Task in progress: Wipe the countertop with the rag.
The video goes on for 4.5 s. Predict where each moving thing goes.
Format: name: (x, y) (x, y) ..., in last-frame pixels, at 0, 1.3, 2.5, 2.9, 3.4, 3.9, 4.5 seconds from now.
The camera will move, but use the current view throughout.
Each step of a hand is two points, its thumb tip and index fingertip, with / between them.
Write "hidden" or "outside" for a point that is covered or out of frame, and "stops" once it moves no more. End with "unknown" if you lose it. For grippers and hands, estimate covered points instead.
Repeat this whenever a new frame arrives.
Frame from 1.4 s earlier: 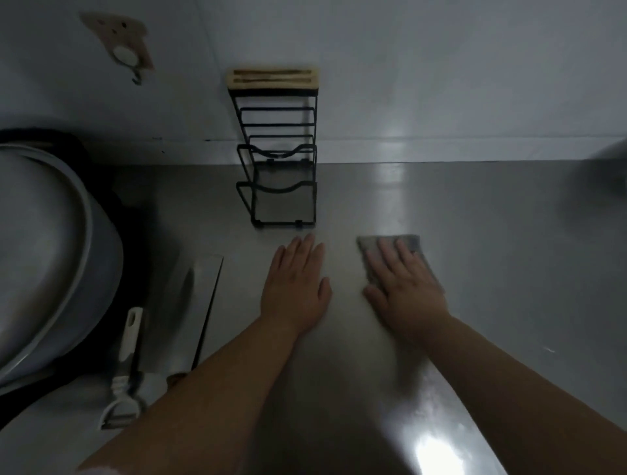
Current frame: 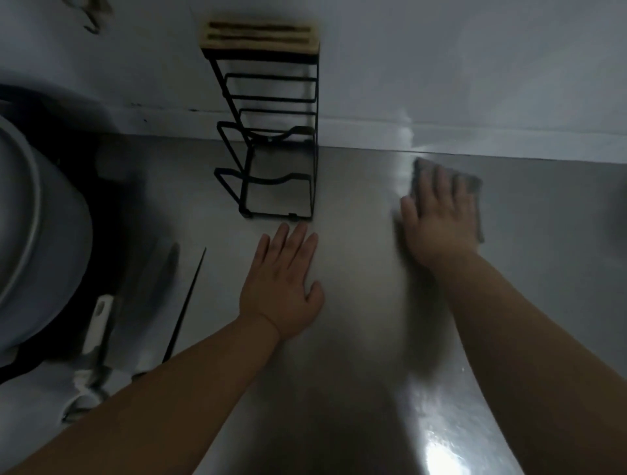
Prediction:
gray rag: (447, 196) (536, 221) (579, 220) (468, 269) (446, 328) (438, 379) (464, 453)
left hand: (315, 280)/(309, 233) (405, 234)/(398, 198) (404, 235)/(397, 196) (403, 238)/(396, 199) (401, 253)/(402, 231) (376, 354)/(382, 312) (384, 369)/(392, 328)
right hand: (406, 199)/(426, 171) (489, 219)/(510, 191) (540, 219)/(553, 198) (422, 288)/(435, 251) (390, 352)/(409, 301) (381, 402)/(409, 351) outside/(436, 417)

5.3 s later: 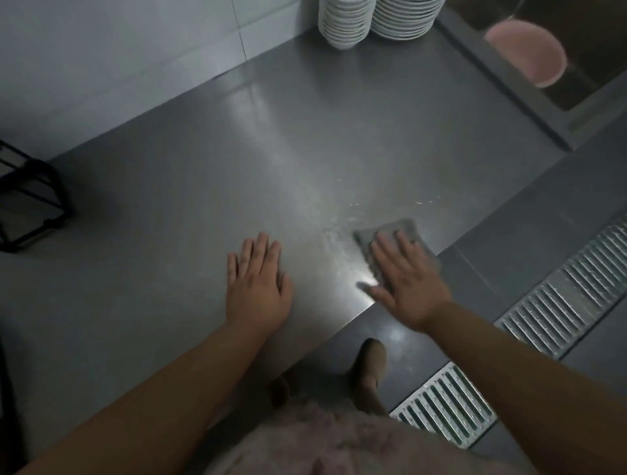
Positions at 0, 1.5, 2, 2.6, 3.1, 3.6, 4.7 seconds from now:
gray rag: (396, 252) (353, 224) (353, 205) (339, 178) (342, 143) (349, 102) (296, 46)
left hand: (283, 275)/(273, 243) (320, 248)/(300, 219) (320, 249)/(292, 217) (291, 192)/(265, 169) (285, 191)/(264, 173) (263, 163)/(240, 142) (252, 123)/(224, 107)
right hand: (366, 285)/(376, 247) (341, 270)/(330, 229) (334, 243)/(332, 206) (322, 214)/(318, 181) (322, 174)/(325, 144) (326, 121)/(338, 100) (275, 58)/(291, 46)

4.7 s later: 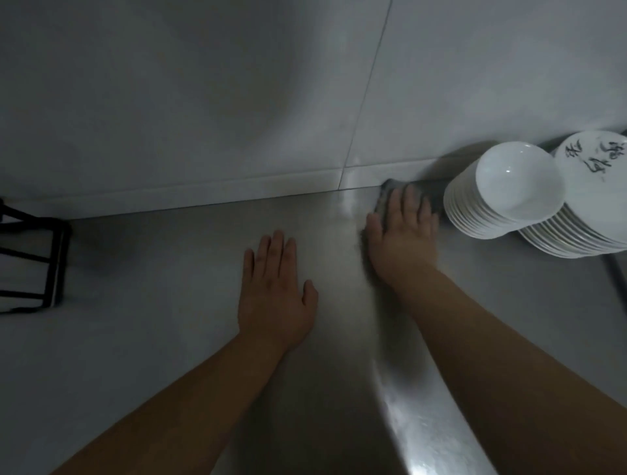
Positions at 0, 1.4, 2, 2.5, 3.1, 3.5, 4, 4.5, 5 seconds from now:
gray rag: (406, 205) (529, 297) (524, 293) (513, 336) (598, 297) outside (580, 412) (525, 462) outside
left hand: (306, 279)/(286, 239) (438, 305)/(428, 267) (440, 310)/(428, 266) (446, 315)/(431, 276) (499, 351)/(494, 304) (497, 351)/(492, 304) (499, 352)/(496, 310) (468, 400)/(470, 363) (465, 456)/(464, 399)
right hand: (373, 214)/(400, 193) (497, 314)/(498, 277) (489, 319)/(497, 278) (478, 381)/(477, 329) (562, 309)/(571, 275) outside (551, 447)/(559, 396) outside/(495, 434) outside

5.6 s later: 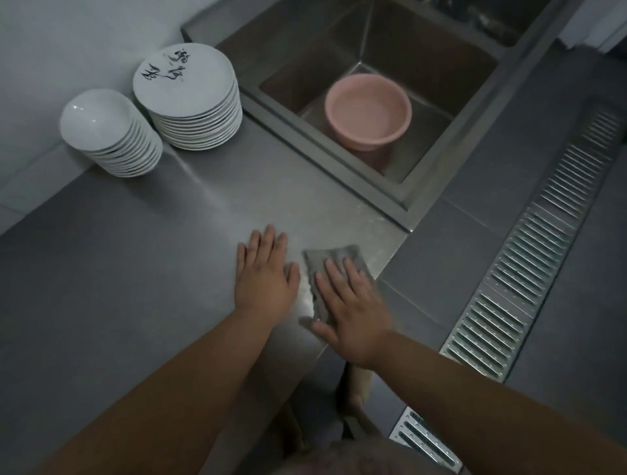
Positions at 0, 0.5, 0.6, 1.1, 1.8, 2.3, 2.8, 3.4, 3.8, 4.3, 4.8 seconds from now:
gray rag: (338, 276) (331, 195) (339, 202) (304, 176) (350, 218) (379, 220) (357, 264) (461, 135) (507, 90) (508, 83) hidden
left hand: (293, 264)/(281, 234) (293, 265)/(281, 232) (294, 264)/(281, 232) (291, 262)/(267, 228) (291, 263)/(267, 230) (291, 266)/(268, 233) (312, 244)/(307, 243) (429, 135)/(410, 145) (474, 91)/(462, 92) (423, 140)/(412, 140) (359, 243)/(323, 240)
right hand: (312, 320)/(320, 275) (314, 221)/(319, 189) (325, 231)/(329, 197) (290, 204)/(295, 172) (334, 254)/(343, 217) (361, 247)/(381, 209) (368, 264)/(352, 247) (483, 127)/(481, 121) (523, 78)/(509, 77) (492, 100)/(477, 98) (397, 153)/(377, 138)

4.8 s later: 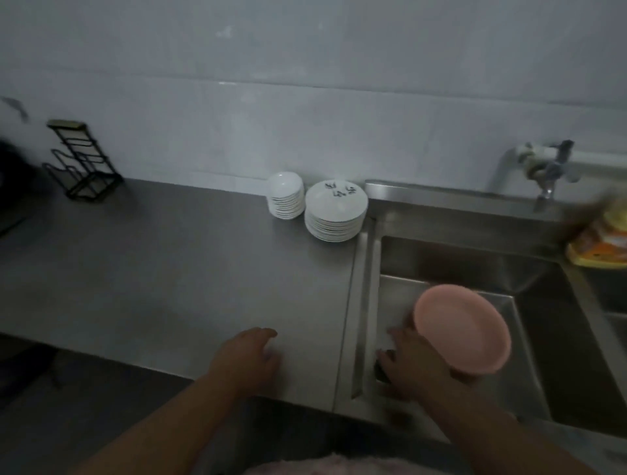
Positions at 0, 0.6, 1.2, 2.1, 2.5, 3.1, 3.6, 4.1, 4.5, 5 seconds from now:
white vegetable peeler: hidden outside outside outside outside outside outside outside (2, 133) (32, 140)
left hand: (277, 353)/(276, 330) (32, 371)/(41, 350) outside outside outside outside outside outside outside (25, 140)/(25, 135)
right hand: (379, 349)/(388, 330) (145, 331)/(164, 305) outside/(15, 305) outside outside/(1, 231) outside/(19, 235) outside/(25, 216) (9, 173)/(36, 167) (27, 149)/(50, 144) (51, 155)/(65, 150)

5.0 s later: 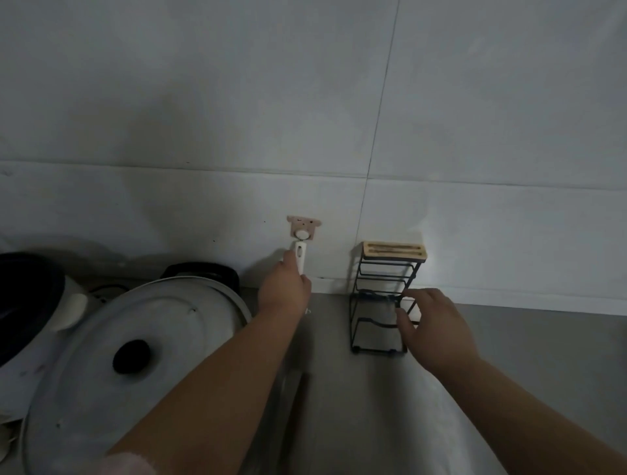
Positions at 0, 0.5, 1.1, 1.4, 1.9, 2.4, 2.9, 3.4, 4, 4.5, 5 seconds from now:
cleaver with wooden handle: (289, 426) (289, 426) (289, 426) (289, 426) (289, 426) (303, 457) (340, 451) (363, 413) (363, 357) (417, 206) (410, 204)
left hand: (302, 274)/(292, 262) (303, 286)/(291, 275) outside/(276, 459) outside outside outside outside outside/(287, 448) (312, 391)/(306, 345) (349, 237)/(335, 189) (365, 214)/(347, 173)
right hand: (400, 312)/(405, 297) (403, 349)/(407, 328) (362, 460)/(364, 416) outside outside outside outside (383, 434)/(393, 424) (383, 359)/(390, 347) (482, 161)/(484, 155) (459, 155)/(462, 151)

